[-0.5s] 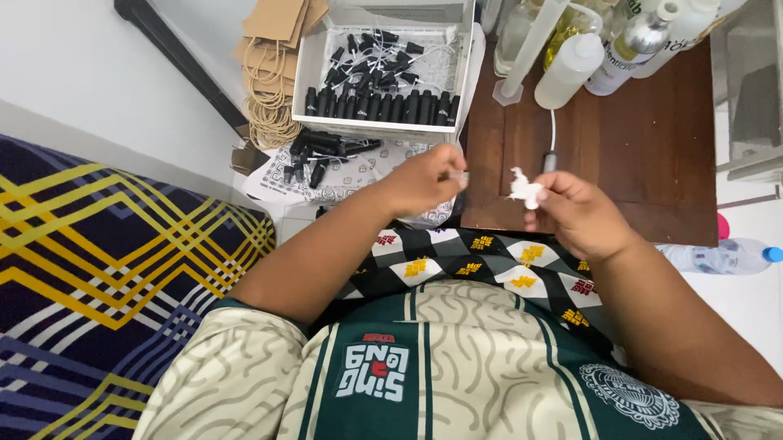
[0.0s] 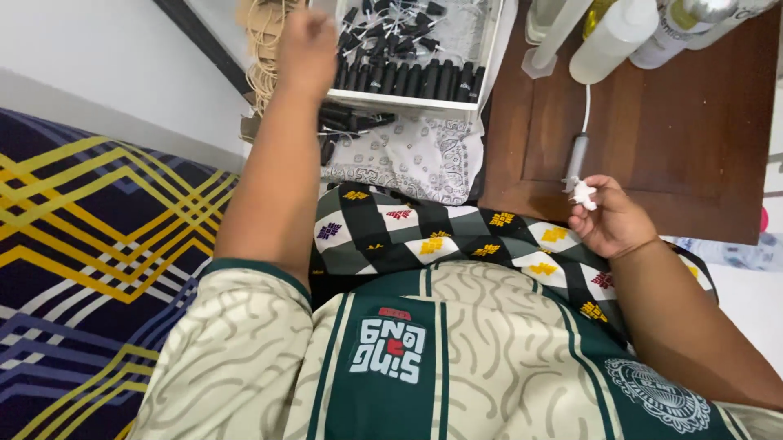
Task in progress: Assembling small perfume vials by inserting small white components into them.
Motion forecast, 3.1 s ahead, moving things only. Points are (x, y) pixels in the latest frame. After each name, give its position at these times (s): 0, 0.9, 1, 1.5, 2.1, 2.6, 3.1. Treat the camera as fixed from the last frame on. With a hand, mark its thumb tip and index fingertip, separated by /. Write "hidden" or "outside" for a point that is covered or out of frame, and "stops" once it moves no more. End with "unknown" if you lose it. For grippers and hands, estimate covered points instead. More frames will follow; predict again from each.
crumpled white tissue: (584, 193) (591, 193) (597, 195) (589, 185) (529, 234) (572, 204) (537, 210)
black spray pump with white tube: hidden (329, 119) (333, 120) (378, 154) (504, 254) (519, 288) (498, 245)
left hand: (329, 21)/(323, 18) (324, 129)/(323, 121) (320, 126)/(328, 121) (373, 139)/(387, 140) (502, 235)/(513, 231) (510, 289)/(511, 286) (499, 228)/(512, 235)
right hand: (588, 198)/(591, 183) (592, 195)/(590, 181) (605, 193)/(595, 180) (600, 187)/(594, 173) (528, 236)/(530, 222) (578, 201)/(582, 194) (549, 204)/(535, 196)

